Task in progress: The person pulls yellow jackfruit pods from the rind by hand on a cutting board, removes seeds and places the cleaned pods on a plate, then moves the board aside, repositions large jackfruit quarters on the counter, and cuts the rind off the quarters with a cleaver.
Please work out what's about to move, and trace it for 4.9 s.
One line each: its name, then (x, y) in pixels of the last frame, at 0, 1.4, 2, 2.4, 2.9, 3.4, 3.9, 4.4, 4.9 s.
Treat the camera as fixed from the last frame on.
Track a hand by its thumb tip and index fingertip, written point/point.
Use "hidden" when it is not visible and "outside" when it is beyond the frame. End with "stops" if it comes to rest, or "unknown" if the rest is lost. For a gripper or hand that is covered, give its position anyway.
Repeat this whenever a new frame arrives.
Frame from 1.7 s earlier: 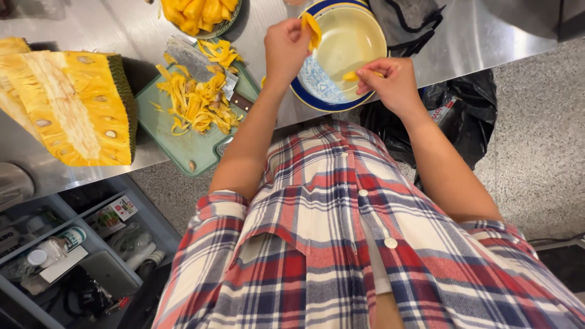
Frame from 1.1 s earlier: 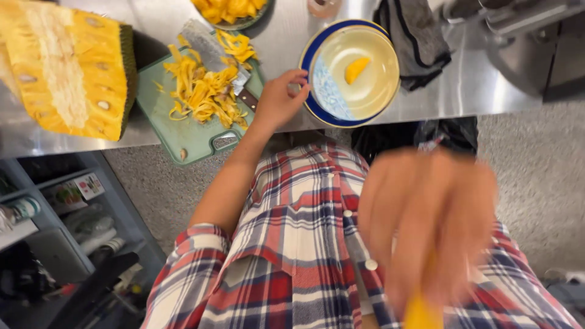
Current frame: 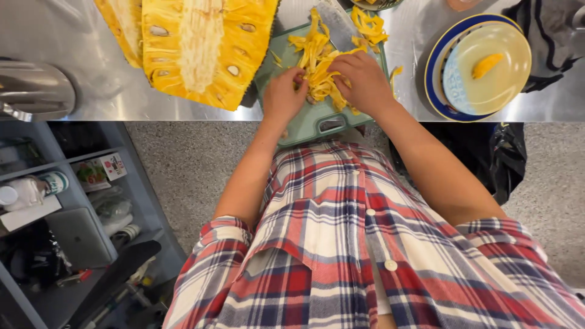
plump yellow jackfruit pod: hidden (318, 57) (354, 47) (340, 48) (319, 64) (305, 63) (292, 65) (303, 58) (317, 48)
left hand: (308, 81)/(304, 70) (305, 62)/(307, 60) (283, 78)/(288, 58) (331, 65)/(324, 38) (326, 72)/(323, 51) (310, 70)/(307, 53) (296, 72)/(285, 53) (309, 64)/(299, 52) (327, 56)/(326, 39)
right hand: (339, 79)/(334, 69) (326, 65)/(321, 58) (360, 55)/(356, 51) (346, 59)/(337, 60) (325, 77)/(317, 72) (310, 74)/(307, 73) (298, 75)/(302, 76) (306, 67)/(312, 64) (320, 59)/(323, 56)

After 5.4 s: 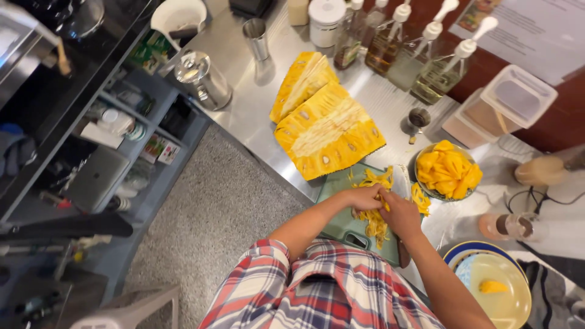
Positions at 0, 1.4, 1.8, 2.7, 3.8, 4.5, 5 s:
plump yellow jackfruit pod: (382, 197) (388, 196) (388, 202) (402, 218) (377, 202) (391, 215) (391, 217)
narrow yellow jackfruit piece: hidden hidden hidden hidden (424, 227) (397, 225) (400, 230)
left hand: (380, 203)/(383, 193) (384, 205)/(392, 181) (383, 204)/(392, 196) (395, 224)/(393, 231) (372, 205)/(377, 208) (404, 221)/(397, 221) (386, 221)/(397, 212)
right hand: (381, 207)/(381, 189) (387, 206)/(391, 200) (395, 209)/(391, 206) (399, 226)/(396, 226) (449, 239)/(443, 235) (413, 238)/(417, 232) (419, 245)/(420, 239)

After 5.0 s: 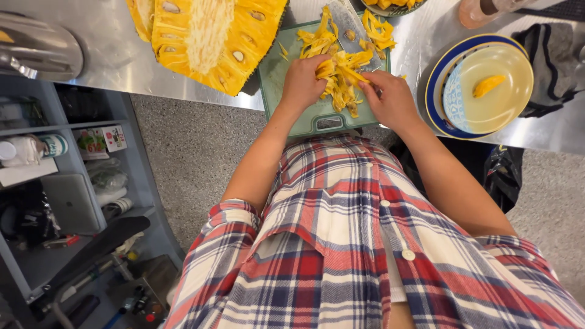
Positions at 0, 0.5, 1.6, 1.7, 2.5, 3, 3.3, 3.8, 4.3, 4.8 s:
plump yellow jackfruit pod: (325, 69) (329, 59) (462, 81) (451, 81) (333, 74) (333, 80) (334, 81) (327, 82) (305, 66) (287, 68)
narrow yellow jackfruit piece: (355, 75) (403, 94) (452, 110) stops
left hand: (322, 76)/(330, 58) (344, 68)/(331, 38) (453, 88)/(462, 67) (444, 89)/(449, 72) (325, 85)/(323, 77) (328, 92)/(328, 83) (327, 92)/(326, 83) (320, 81)/(323, 76) (300, 69)/(298, 65) (283, 73)/(295, 65)
right hand: (362, 85)/(361, 77) (426, 96)/(433, 92) (467, 85)/(469, 73) (454, 84)/(454, 72) (345, 78)/(348, 58) (340, 79)/(340, 71) (346, 79)/(344, 75) (336, 90)/(330, 85) (335, 89)/(332, 92) (336, 90)/(339, 80)

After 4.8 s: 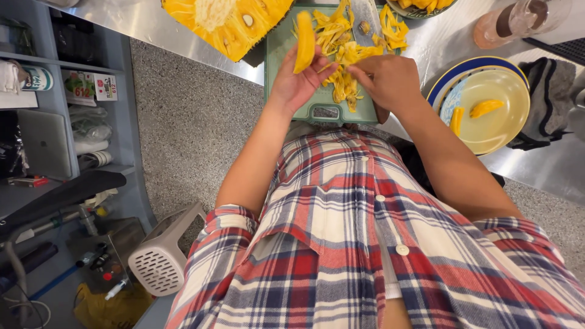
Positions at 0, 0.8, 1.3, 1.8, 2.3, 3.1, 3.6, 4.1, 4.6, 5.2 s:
plump yellow jackfruit pod: (304, 42) (335, 55) (338, 63) (335, 62) (345, 65) (339, 63) (304, 72) (342, 62) (452, 109) (479, 119)
left hand: (299, 46)/(313, 40) (329, 56)/(329, 49) (330, 58)/(329, 55) (332, 62)/(327, 63) (342, 63)/(340, 63) (338, 74)/(343, 72) (300, 78)/(302, 78) (334, 74)/(340, 67) (472, 124)/(478, 113) (463, 68)/(508, 74)
right hand: (351, 75)/(355, 65) (341, 77)/(345, 42) (339, 84)/(340, 50) (337, 85)/(335, 56) (349, 77)/(345, 52) (353, 66)/(345, 54) (394, 44)/(381, 41) (388, 73)/(387, 62) (500, 145)/(503, 136) (568, 142)/(554, 130)

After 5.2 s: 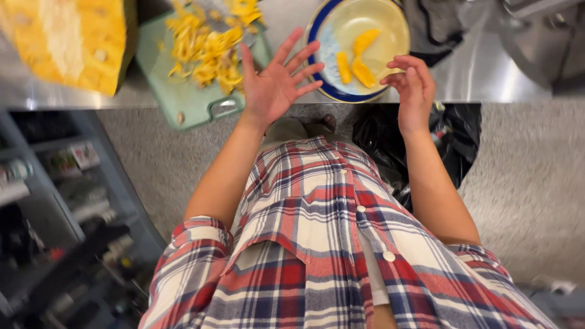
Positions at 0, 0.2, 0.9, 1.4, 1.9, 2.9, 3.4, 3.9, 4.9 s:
green cutting board: (203, 66) (203, 66) (212, 69) (214, 63) (212, 60) (217, 66) (215, 70) (219, 79) (227, 73)
cleaver with wooden handle: (233, 32) (233, 32) (233, 32) (233, 32) (233, 32) (233, 32) (233, 32) (233, 32) (273, 65)
pile of stringy jackfruit scraps: (205, 50) (205, 50) (205, 50) (205, 50) (205, 50) (205, 50) (205, 50) (205, 50) (234, 62)
thin jackfruit strip: (276, 64) (276, 64) hidden hidden hidden (278, 56) (249, 37) hidden hidden
left hand: (241, 45)/(300, 29) (226, 79)/(239, 69) (156, 121)/(169, 118) (158, 113)/(172, 112) (152, 109)/(164, 106) (149, 104)/(167, 104) (148, 106)/(164, 105) (151, 111)/(166, 118) (146, 105)/(164, 104)
right hand: (409, 67)/(396, 59) (342, 67)/(335, 56) (237, 57)/(235, 41) (201, 35)/(199, 6) (198, 28)/(191, 15) (263, 54)/(262, 41) (234, 43)/(229, 35) (184, 65)/(167, 42) (250, 123)/(262, 100)

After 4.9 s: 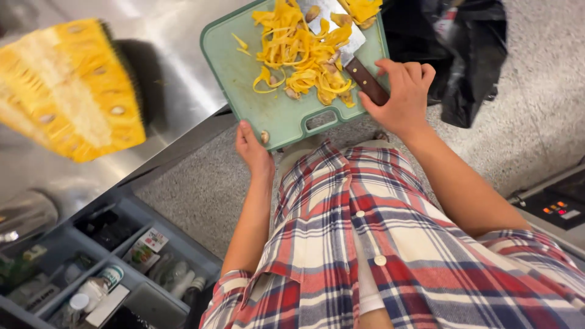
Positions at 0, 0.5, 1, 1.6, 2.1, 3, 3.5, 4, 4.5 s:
green cutting board: (294, 66) (423, 19) (437, 30) (468, 24) (468, 22) (463, 28) (441, 33) (429, 19) (423, 13)
cleaver with wooden handle: (340, 38) outside (489, 2) (503, 13) (490, 18) (458, 26) (472, 14) outside outside
pile of stringy jackfruit scraps: (303, 50) (436, 7) (460, 12) (490, 8) outside (507, 3) stops
left hand: (241, 124)/(254, 118) (360, 73)/(369, 76) (393, 59)/(397, 68) (437, 40)/(433, 50) (447, 41)/(440, 54) (439, 42)/(431, 55) (412, 49)/(408, 62) (395, 44)/(395, 58) (391, 45)/(390, 58)
right hand: (362, 98)/(379, 64) (490, 40)/(502, 9) (491, 42)/(503, 22) (502, 45)/(514, 32) (498, 46)/(505, 36) (488, 63)/(483, 58) (492, 47)/(492, 44) (490, 34)/(490, 33) (495, 18)/(495, 19)

